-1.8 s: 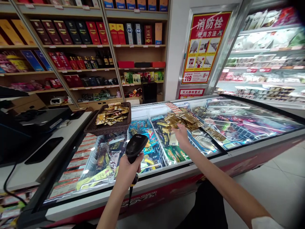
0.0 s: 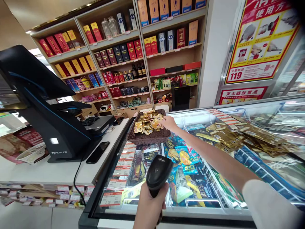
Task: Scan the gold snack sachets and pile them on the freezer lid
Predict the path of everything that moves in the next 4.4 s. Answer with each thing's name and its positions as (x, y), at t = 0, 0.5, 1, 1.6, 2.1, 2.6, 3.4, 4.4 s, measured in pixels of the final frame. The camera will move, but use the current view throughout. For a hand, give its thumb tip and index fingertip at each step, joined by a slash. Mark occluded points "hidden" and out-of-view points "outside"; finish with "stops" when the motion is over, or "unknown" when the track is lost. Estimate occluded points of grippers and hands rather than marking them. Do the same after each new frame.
black handheld barcode scanner: (158, 174) (179, 168) (183, 176) (180, 177) (183, 143) (188, 137) (184, 142) (156, 148)
gold snack sachet: (157, 122) (208, 142) (253, 197) (252, 186) (212, 136) (199, 130) (228, 129) hidden
left hand: (166, 181)/(161, 187) (192, 178)/(186, 183) (199, 186)/(191, 188) (198, 188)/(190, 191) (194, 152)/(189, 157) (197, 146)/(192, 148) (195, 151)/(191, 153) (164, 153)/(162, 157)
right hand: (159, 123)/(160, 125) (210, 144)/(215, 148) (270, 205)/(255, 190) (258, 198)/(246, 189) (216, 143)/(219, 150) (203, 132)/(209, 137) (224, 126)/(228, 130) (155, 128)/(159, 127)

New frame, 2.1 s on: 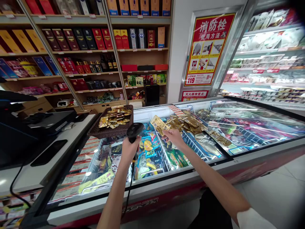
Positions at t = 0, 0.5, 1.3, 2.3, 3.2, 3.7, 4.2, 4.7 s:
black handheld barcode scanner: (134, 132) (142, 129) (138, 132) (114, 139) (118, 142) (140, 140) (145, 142) (146, 144)
gold snack sachet: (160, 126) (155, 123) (173, 121) hidden hidden hidden hidden hidden
gold snack sachet: hidden hidden hidden (121, 125) (135, 119) (160, 126) (159, 127) (158, 128)
left hand: (142, 138)/(139, 142) (148, 134)/(145, 137) (145, 138)/(142, 140) (119, 143)/(120, 147) (126, 147)/(125, 150) (148, 147)/(146, 150) (152, 150)/(150, 157) (153, 151)/(150, 160)
right hand: (161, 131)/(164, 136) (157, 125)/(160, 128) (171, 119)/(174, 122) (122, 124)/(126, 123) (134, 119)/(137, 118) (164, 129)/(168, 132) stops

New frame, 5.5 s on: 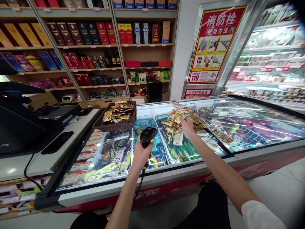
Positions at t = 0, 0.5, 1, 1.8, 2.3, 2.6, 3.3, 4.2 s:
black handheld barcode scanner: (148, 136) (141, 135) (132, 138) (124, 135) (137, 137) (142, 140) stops
gold snack sachet: hidden hidden (122, 119) (136, 106) (166, 119) (159, 129) (160, 124) hidden
left hand: (154, 143)/(152, 147) (147, 140)/(145, 144) (134, 141)/(134, 146) (132, 138)/(131, 142) (145, 141)/(143, 145) (149, 145)/(148, 149) (150, 145)/(147, 150) (148, 148)/(145, 150)
right hand: (178, 118)/(180, 119) (161, 112)/(162, 110) (122, 123)/(123, 118) (136, 111)/(137, 110) (165, 118)/(166, 118) (163, 135)/(164, 134) (164, 123)/(166, 125) unknown

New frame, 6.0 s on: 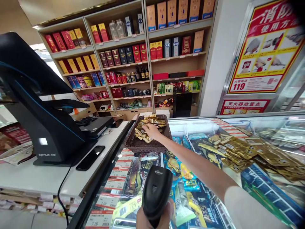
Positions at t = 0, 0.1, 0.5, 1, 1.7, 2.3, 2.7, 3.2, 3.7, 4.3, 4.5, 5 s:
black handheld barcode scanner: hidden (157, 187) (182, 192) (211, 195) (215, 197) (216, 214) (210, 211) (204, 197) (194, 199) (197, 208) (192, 207) (170, 204)
gold snack sachet: (143, 128) (155, 126) (213, 164) (237, 173) (226, 164) (249, 157) hidden hidden hidden hidden hidden hidden
heap of gold snack sachets: (250, 151) (250, 151) (250, 151) (250, 151) (250, 151) (250, 151) (250, 151) (250, 151) (250, 151) (255, 147) (260, 149) (257, 147)
right hand: (143, 126)/(142, 130) (156, 126)/(156, 129) (223, 169)/(224, 169) (248, 180)/(255, 184) (237, 168)/(237, 169) (258, 162)/(266, 168) outside unknown

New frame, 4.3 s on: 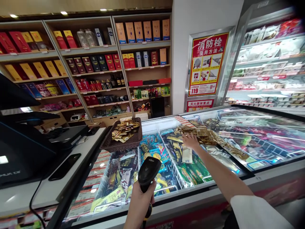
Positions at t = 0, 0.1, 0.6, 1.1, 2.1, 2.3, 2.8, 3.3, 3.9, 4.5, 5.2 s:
black handheld barcode scanner: (149, 172) (146, 173) (134, 177) (126, 179) (147, 171) (148, 170) (152, 166) (153, 162) (156, 152) (157, 153) (158, 156)
gold snack sachet: hidden hidden hidden (122, 139) (171, 154) (171, 153) (165, 168) (170, 147) (170, 137) (171, 137) (174, 136)
left hand: (157, 180)/(155, 183) (154, 180)/(152, 184) (139, 182)/(137, 186) (131, 183)/(130, 189) (156, 178)/(154, 181) (157, 177)/(155, 181) (159, 174)/(157, 180) (161, 170)/(158, 175) (164, 161)/(162, 166) (165, 162)/(162, 167) (166, 165)/(163, 169)
right hand: (183, 139)/(183, 133) (180, 139)/(182, 135) (128, 141)/(132, 138) (125, 142)/(127, 141) (172, 157)/(172, 153) (173, 150)/(175, 143) (167, 168)/(172, 158) (172, 148)/(174, 147) (173, 137)/(179, 140) (174, 137)/(180, 140) (177, 136)/(183, 139)

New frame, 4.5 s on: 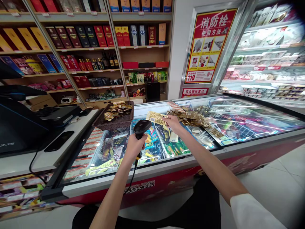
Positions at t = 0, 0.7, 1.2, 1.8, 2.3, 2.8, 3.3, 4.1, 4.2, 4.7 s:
black handheld barcode scanner: (141, 128) (142, 131) (138, 135) (129, 141) (121, 147) (114, 153) (114, 153) (144, 131) (144, 130) (147, 129)
gold snack sachet: hidden hidden hidden hidden hidden (114, 114) (117, 111) (162, 122) (161, 120) (158, 118)
left hand: (148, 136)/(145, 140) (148, 139)/(146, 141) (144, 141)/(142, 144) (136, 145)/(135, 148) unknown

